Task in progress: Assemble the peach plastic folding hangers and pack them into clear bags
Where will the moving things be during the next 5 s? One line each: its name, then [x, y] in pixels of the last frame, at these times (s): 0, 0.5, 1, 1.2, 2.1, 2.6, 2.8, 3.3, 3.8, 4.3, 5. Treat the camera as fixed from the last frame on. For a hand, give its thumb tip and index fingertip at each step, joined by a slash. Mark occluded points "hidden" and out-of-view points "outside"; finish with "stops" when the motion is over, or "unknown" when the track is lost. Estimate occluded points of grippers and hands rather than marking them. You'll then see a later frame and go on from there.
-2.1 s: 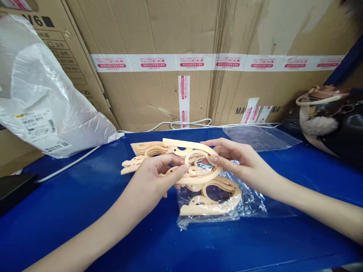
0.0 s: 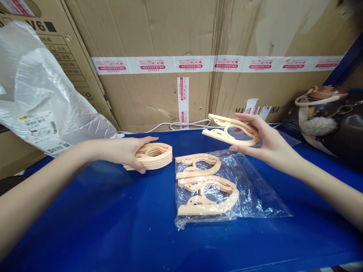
peach folding hanger: [234, 130] [250, 131] [291, 160] [270, 169] [243, 172] [224, 173] [221, 172] [206, 174] [201, 169] [198, 171] [200, 174]
left hand: [146, 169]/[157, 138] [142, 171]/[157, 138] [174, 161]/[179, 134] [205, 208]/[208, 166] [207, 215]/[204, 172] [205, 211]/[213, 178] [205, 211]/[218, 185] [206, 212]/[219, 185] [230, 223]/[230, 184] [247, 229]/[232, 188] [252, 235]/[245, 195]
right hand: [232, 149]/[234, 117] [246, 151]/[248, 110] [285, 179]/[269, 145] [281, 183]/[260, 149] [257, 188]/[237, 154] [243, 184]/[226, 149] [243, 178]/[230, 153] [227, 173]/[218, 148] [223, 143]/[219, 139] [222, 167]/[213, 148] [227, 147]/[217, 137]

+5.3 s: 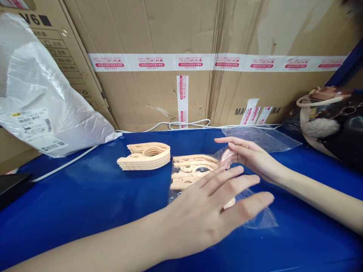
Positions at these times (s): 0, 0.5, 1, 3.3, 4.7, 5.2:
clear bag of peach hangers: [211, 184] [203, 182] [200, 182] [190, 137] stops
clear plastic bag: [262, 139] [262, 139] [262, 139] hidden [223, 207] [228, 206]
left hand: [242, 213]/[266, 198] [238, 216]/[238, 214] [228, 225]/[227, 221] [200, 191]/[202, 168] [188, 231]/[195, 188] [189, 243]/[180, 176]
right hand: [227, 143]/[215, 140] [227, 142]/[215, 136] [216, 176]/[200, 161] unknown

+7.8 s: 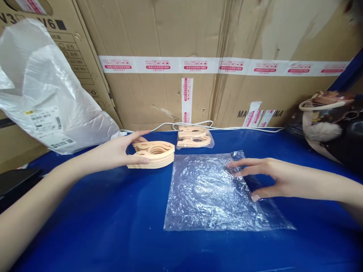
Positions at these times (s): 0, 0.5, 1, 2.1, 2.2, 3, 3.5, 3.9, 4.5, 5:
clear plastic bag: [217, 193] [219, 196] [219, 196] [220, 193] [220, 194] [224, 195] [224, 195] [224, 195] [232, 201] [229, 200]
peach folding hanger: [152, 150] [198, 157] [199, 167] [255, 142] [266, 146] [222, 171] [205, 170] [197, 168] [200, 169] [201, 168]
left hand: [150, 156]/[151, 131] [190, 176]/[193, 138] [199, 195]/[197, 147] [197, 200]/[195, 153] [197, 207]/[196, 163] [203, 219]/[215, 188] [208, 229]/[227, 205] [208, 228]/[226, 205] [213, 231]/[219, 188] [199, 208]/[209, 178]
right hand: [253, 198]/[233, 179] [227, 157]/[225, 164] [216, 167]/[218, 175] [257, 154]/[250, 124] [268, 153]/[259, 125] [234, 185]/[221, 147] [223, 173]/[216, 148] [216, 172]/[210, 151] [231, 160]/[222, 154] [232, 155]/[225, 145]

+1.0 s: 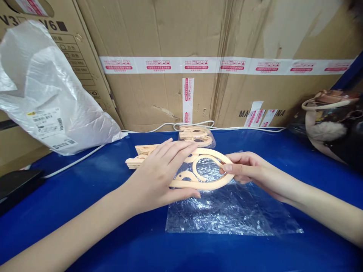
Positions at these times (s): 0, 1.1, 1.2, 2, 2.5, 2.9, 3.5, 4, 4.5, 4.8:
clear plastic bag: [222, 199] [223, 195] [223, 195] [227, 197] [226, 196] [227, 197] [235, 203] stops
peach folding hanger: [201, 168] [258, 143] [270, 147] [224, 172] [207, 171] [199, 169] [202, 170] stops
left hand: [201, 197]/[199, 148] [199, 202]/[197, 154] [199, 209]/[198, 164] [206, 222]/[217, 190] [211, 231]/[230, 207] [211, 231]/[229, 207] [216, 234]/[222, 190] [202, 210]/[211, 179] [204, 211]/[210, 182] [204, 211]/[211, 182]
right hand: [219, 168]/[220, 176] [260, 155]/[253, 124] [272, 154]/[261, 125] [237, 186]/[223, 147] [226, 174]/[218, 149] [218, 173]/[212, 152] [233, 161]/[224, 154] [235, 156]/[227, 146] [228, 174]/[216, 152] [226, 174]/[215, 153]

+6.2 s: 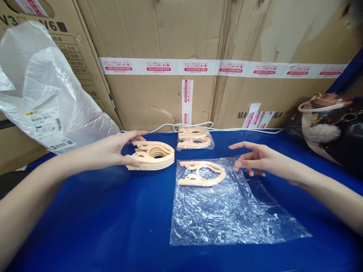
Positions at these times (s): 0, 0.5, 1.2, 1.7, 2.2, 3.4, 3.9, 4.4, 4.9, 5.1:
clear plastic bag: [226, 202] [228, 210] [228, 210] [228, 210] [227, 205] stops
peach folding hanger: [152, 152] [208, 175] [211, 186] [212, 181] [255, 160] [243, 206] [218, 209] [209, 207] stops
left hand: [144, 160]/[149, 133] [188, 188]/[195, 143] [194, 211]/[204, 161] [195, 198]/[203, 157] [201, 222]/[200, 161] [177, 243]/[187, 173] [186, 231]/[187, 174] stops
right hand: [234, 163]/[228, 150] [233, 164]/[224, 146] [230, 174]/[218, 156] [229, 207]/[217, 152] [258, 179]/[245, 138] [271, 213]/[236, 170] [252, 212]/[220, 170] [238, 214]/[214, 172] [239, 179]/[219, 155] [234, 186]/[214, 165]

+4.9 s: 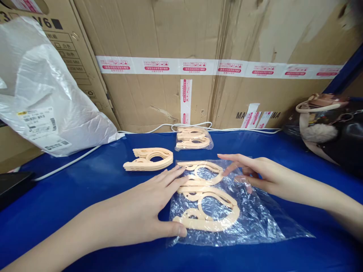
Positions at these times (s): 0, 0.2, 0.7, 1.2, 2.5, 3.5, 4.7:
left hand: [185, 233]/[188, 175] [186, 232]/[187, 174] [186, 232]/[186, 174] [185, 231]/[187, 175] [190, 231]/[186, 189] [189, 230]/[182, 195] [185, 232]/[180, 195]
right hand: [239, 179]/[218, 155] [233, 187]/[213, 165] [236, 208]/[213, 166] [239, 215]/[211, 166] [233, 200]/[212, 167] [220, 185]/[211, 161] [240, 218]/[214, 157]

